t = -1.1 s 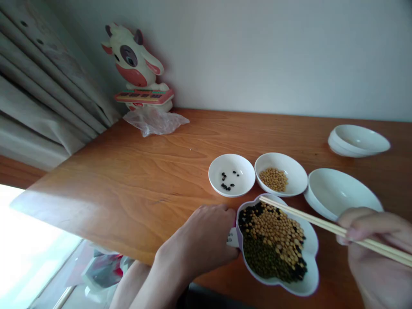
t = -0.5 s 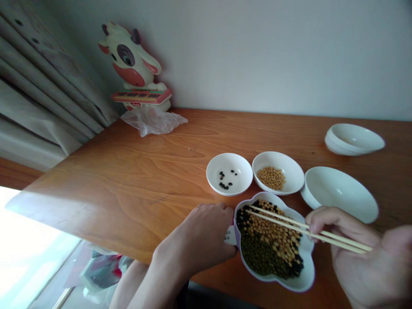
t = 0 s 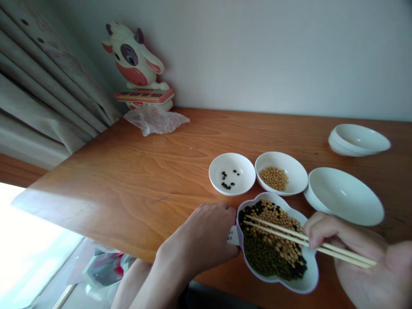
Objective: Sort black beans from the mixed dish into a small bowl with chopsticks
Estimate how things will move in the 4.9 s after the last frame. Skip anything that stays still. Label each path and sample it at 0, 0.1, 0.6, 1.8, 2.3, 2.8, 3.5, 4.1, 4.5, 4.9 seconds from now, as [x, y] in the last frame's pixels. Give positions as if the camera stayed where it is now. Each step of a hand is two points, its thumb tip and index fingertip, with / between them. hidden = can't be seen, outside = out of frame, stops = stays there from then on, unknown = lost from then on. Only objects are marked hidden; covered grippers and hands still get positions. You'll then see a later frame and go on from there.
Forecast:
pair of wooden chopsticks: [324, 247] [324, 247] [324, 247] hidden hidden [334, 237] [324, 243] [319, 250] stops

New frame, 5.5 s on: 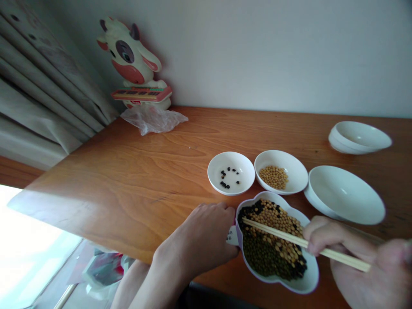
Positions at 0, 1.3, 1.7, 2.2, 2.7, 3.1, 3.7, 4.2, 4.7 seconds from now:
pair of wooden chopsticks: [321, 250] [320, 249] [320, 248] [329, 238] [337, 229] [336, 244] [326, 248] [322, 250] [321, 252]

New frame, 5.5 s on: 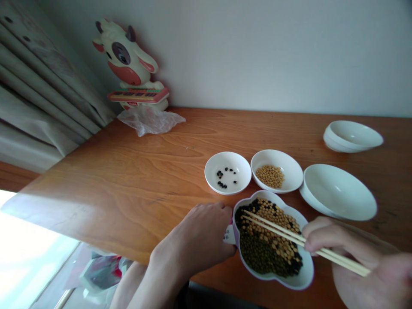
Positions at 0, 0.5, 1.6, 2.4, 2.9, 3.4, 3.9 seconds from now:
pair of wooden chopsticks: [317, 248] [327, 221] [329, 238] [324, 244] [324, 247] [328, 246] [326, 232]
right hand: outside/[311, 258] outside/[338, 231] outside/[319, 242] outside/[311, 250] outside/[311, 255] outside/[319, 254] [404, 210]/[307, 233]

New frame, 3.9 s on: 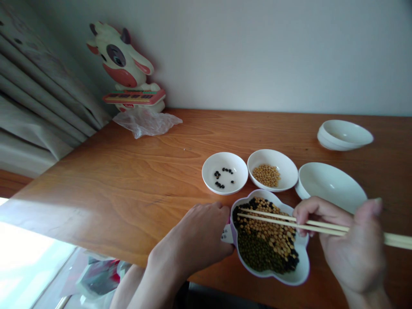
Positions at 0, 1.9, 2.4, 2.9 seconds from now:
pair of wooden chopsticks: [320, 227] [348, 228] [352, 229] [348, 228]
right hand: [390, 204]/[303, 230] [379, 200]/[340, 228] [347, 230]/[337, 229] [374, 224]/[354, 226]

